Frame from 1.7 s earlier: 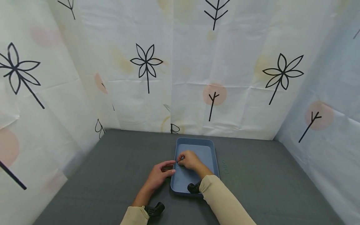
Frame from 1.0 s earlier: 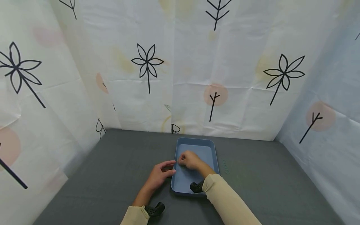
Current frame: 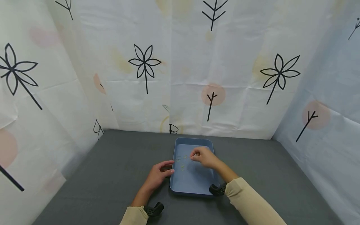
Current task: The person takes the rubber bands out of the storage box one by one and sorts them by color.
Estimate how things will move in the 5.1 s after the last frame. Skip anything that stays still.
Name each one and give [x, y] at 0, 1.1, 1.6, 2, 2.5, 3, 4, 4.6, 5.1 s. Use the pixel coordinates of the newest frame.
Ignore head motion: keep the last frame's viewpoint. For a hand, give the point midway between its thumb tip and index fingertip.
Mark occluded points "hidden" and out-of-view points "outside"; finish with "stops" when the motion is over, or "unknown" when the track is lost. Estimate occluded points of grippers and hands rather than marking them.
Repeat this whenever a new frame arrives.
green rubber band: [191, 160] [219, 168] [226, 173] stops
right hand: [190, 159] [219, 167] [226, 174] [226, 176] [226, 174] [227, 173] [209, 153] [189, 150] [181, 156]

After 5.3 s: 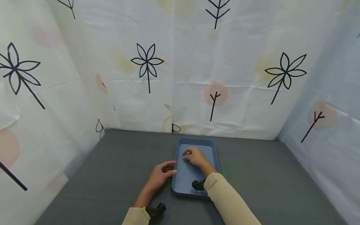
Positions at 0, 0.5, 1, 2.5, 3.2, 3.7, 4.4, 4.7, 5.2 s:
green rubber band: [182, 158] [182, 158] [183, 158] [184, 158] [188, 158] [197, 159] [214, 165] [220, 170] [228, 176]
right hand: [182, 157] [181, 158] [183, 158] [184, 157] [188, 156] [197, 158] [215, 164] [221, 168] [228, 176]

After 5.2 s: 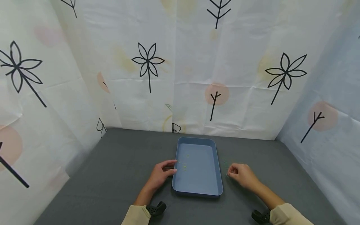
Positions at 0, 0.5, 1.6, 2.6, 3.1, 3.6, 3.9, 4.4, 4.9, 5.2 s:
right hand: [228, 175] [232, 181] [233, 181] [233, 168] [222, 158] [206, 153] [200, 153] [193, 155] [188, 155] [188, 156]

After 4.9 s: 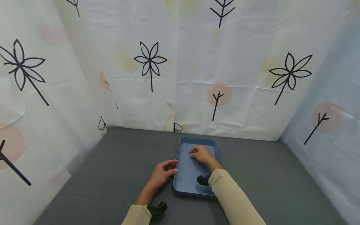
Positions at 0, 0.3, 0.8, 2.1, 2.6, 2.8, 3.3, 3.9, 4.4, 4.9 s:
yellow rubber band: [190, 156] [190, 156] [190, 157] [194, 156] [205, 153] [211, 155] [225, 159] [231, 162] stops
right hand: [189, 155] [190, 156] [190, 157] [195, 155] [206, 153] [212, 154] [226, 158] [233, 163] stops

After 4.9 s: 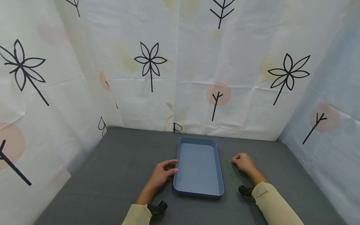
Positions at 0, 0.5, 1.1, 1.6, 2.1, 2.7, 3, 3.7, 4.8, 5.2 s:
right hand: [233, 164] [234, 163] [235, 161] [234, 156] [221, 152] [202, 152] [195, 153] [186, 162] [186, 166] [186, 166]

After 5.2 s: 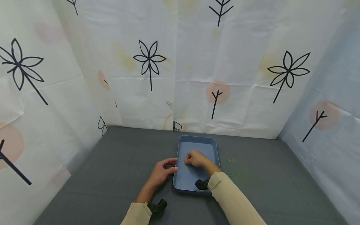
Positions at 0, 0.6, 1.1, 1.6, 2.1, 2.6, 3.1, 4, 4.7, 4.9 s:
yellow rubber band: [186, 164] [188, 163] [195, 160] [203, 155] [214, 157] [222, 160] [229, 163] [232, 165] stops
right hand: [185, 164] [188, 163] [195, 158] [204, 154] [214, 156] [223, 159] [230, 162] [234, 165] [234, 164] [233, 161]

